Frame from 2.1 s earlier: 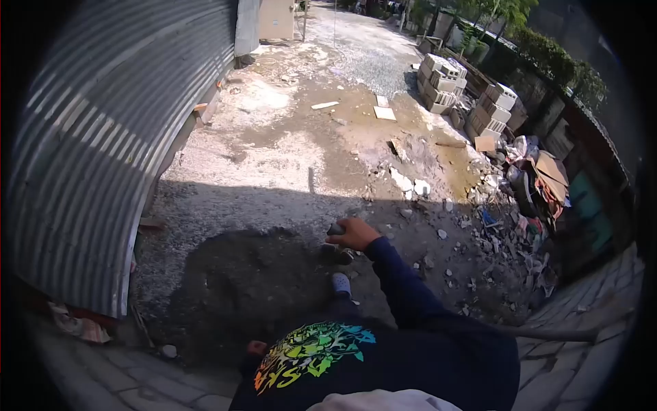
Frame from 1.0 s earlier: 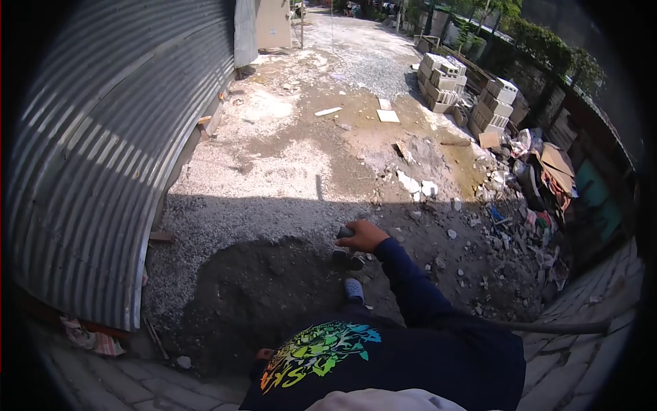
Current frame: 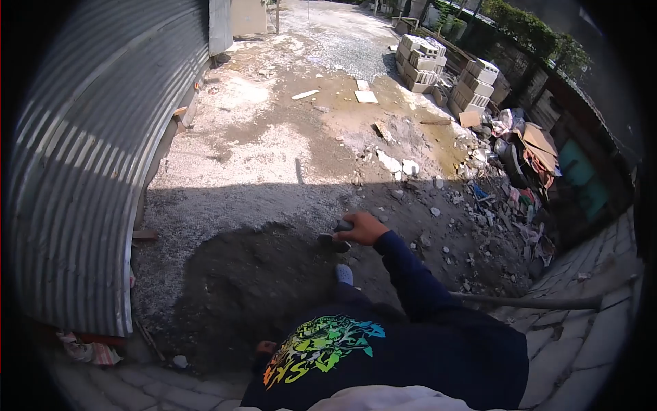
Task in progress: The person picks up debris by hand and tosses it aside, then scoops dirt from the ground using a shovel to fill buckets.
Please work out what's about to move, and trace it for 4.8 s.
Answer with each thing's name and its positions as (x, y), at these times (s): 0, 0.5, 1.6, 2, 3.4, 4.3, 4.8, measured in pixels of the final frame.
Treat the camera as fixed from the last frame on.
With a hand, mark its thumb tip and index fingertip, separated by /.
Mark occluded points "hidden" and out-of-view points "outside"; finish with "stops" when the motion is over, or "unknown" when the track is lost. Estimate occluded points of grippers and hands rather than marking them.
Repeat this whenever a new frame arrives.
shovel with wooden shaft and black D-grip: (340, 232) (347, 221) (390, 228) (383, 242) (270, 280) (190, 347) (210, 348)
left hand: (277, 342)/(274, 343) (282, 339)/(280, 341) (323, 340)/(319, 342) (339, 350)/(334, 352) (299, 315)/(298, 314) (185, 382)/(194, 384) (185, 381)/(194, 386)
right hand: (337, 236)/(350, 231) (344, 222)/(352, 218) (390, 234)/(392, 228) (396, 235)/(397, 228) (278, 248)/(281, 239) (193, 362)/(200, 365) (222, 309)/(223, 308)

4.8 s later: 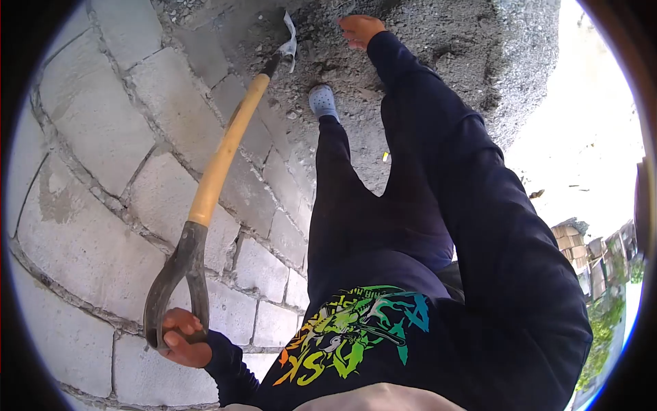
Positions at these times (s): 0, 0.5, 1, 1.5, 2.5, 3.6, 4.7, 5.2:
shovel with wooden shaft and black D-grip: (232, 139) (236, 141) (231, 123) (184, 264) (269, 211) (352, 243) (355, 233) (374, 227)
small dark flat piece of debris: hidden hidden (418, 14) (479, 208) (401, 283) (406, 405) hidden hidden
left hand: (165, 335)/(168, 319) (166, 353)/(178, 330) (157, 335)/(159, 317) (131, 327)/(138, 316) (137, 289)/(124, 221) (463, 284)/(426, 243) (468, 280)/(428, 233) (458, 251)/(425, 227)
right hand: (339, 26)/(342, 20) outside (424, 9)/(417, 10) (483, 215)/(483, 214) (402, 285)/(397, 281) (407, 402)/(404, 410) outside outside

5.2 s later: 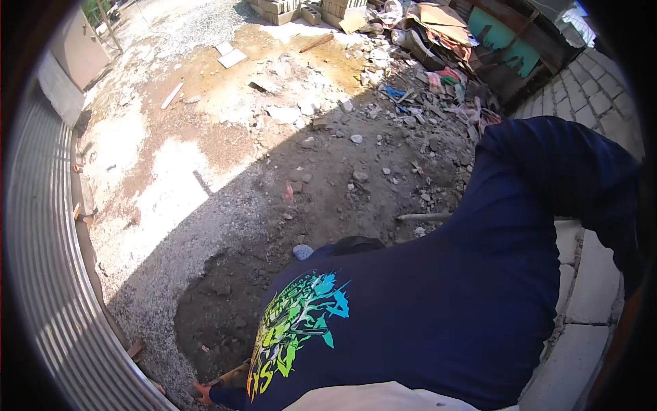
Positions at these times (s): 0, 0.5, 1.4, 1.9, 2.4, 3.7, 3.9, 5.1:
shovel with wooden shaft and black D-grip: (232, 374) (241, 371) (239, 372) (203, 372) outside (256, 396) (257, 396) (253, 410)
left hand: (196, 373)/(199, 384) (210, 375)/(212, 388) (211, 378)/(213, 391) (206, 370)/(203, 383) outside outside outside outside

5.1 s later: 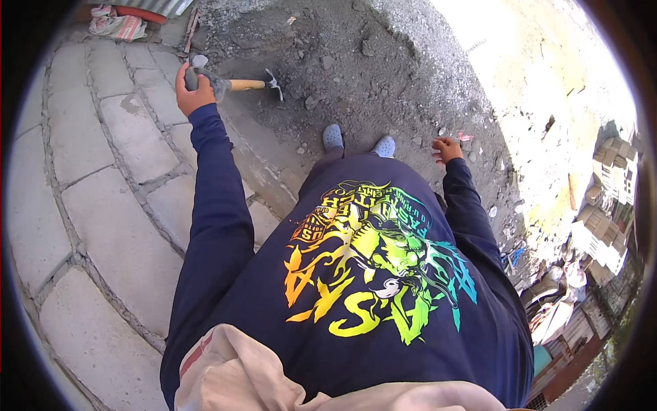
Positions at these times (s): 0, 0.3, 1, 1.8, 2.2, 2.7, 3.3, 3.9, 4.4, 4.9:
shovel with wooden shaft and black D-grip: (242, 84) (224, 75) (221, 72) (219, 75) (217, 76) (219, 79) (248, 84) (309, 101) (338, 116) (436, 117)
left hand: (202, 77)/(192, 65) (177, 61)/(167, 51) (178, 52)/(169, 43) (175, 56)/(165, 48) (177, 56)/(165, 46) (179, 59)/(167, 50) (244, 67)/(229, 56) (258, 114)/(258, 111) (278, 144)/(276, 144) (300, 104)/(306, 116)
right hand: (435, 141)/(434, 140) (412, 152)/(413, 154) (394, 174)/(399, 171) (391, 176)/(394, 180) (395, 175)/(396, 172) (394, 172)/(396, 176) (376, 120)/(377, 114) (329, 109)/(340, 111) (348, 146)/(357, 139) (467, 176)/(472, 170)

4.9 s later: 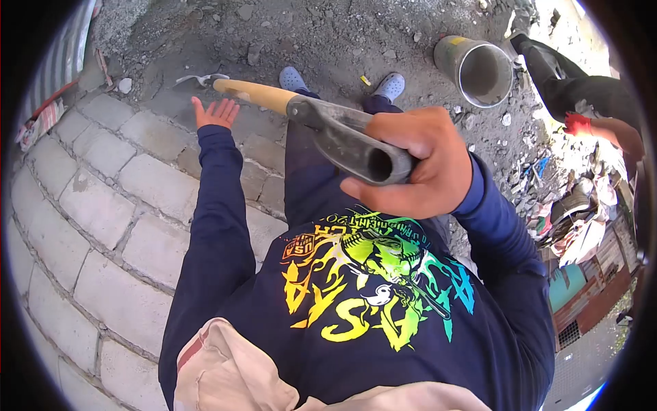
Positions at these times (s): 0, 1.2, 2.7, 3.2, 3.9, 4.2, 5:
shovel with wooden shaft and black D-grip: (262, 96) (344, 76) (450, 140) (526, 198) (425, 86) (386, 102) (339, 75)
left hand: (197, 99)/(218, 100) (319, 48)/(318, 52) (443, 94)/(440, 98) (536, 164)/(531, 164) (370, 16)/(368, 26) (355, 71)/(355, 79) (303, 57)/(303, 60)
right hand: (364, 186)/(387, 161) (442, 129)/(435, 136) (500, 231)/(493, 236) (514, 344)/(512, 336) (504, 176)/(497, 180) (490, 166)/(485, 169) (435, 108)/(430, 115)

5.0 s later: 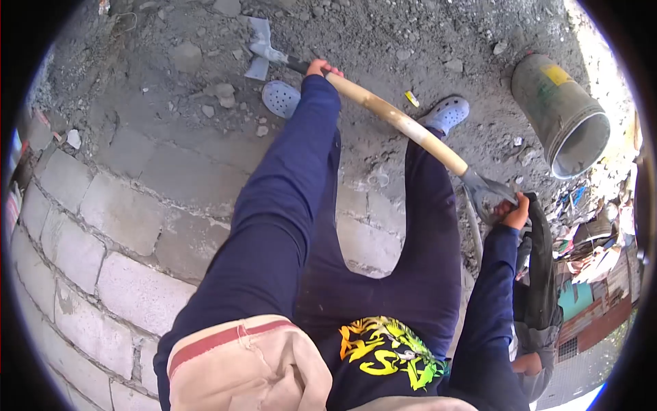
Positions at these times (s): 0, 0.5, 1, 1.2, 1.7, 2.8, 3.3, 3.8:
shovel with wooden shaft and black D-grip: (382, 109) (367, 136) (509, 251) (551, 284) (566, 365) (484, 206) (441, 71) (414, 71)
left hand: (316, 63)/(316, 68) (294, 80)/(297, 87) (510, 204)/(497, 203) (583, 282)/(576, 269) (598, 296)/(593, 295) (451, 129)/(444, 142) (378, 6)/(379, 13) (335, 6)/(333, 13)
right hand: (519, 193)/(510, 201) (514, 203)/(505, 203) (553, 284)/(546, 285) (546, 334)/(541, 335) outside (554, 282)/(546, 284) (567, 197)/(557, 202) (547, 200)/(538, 201)

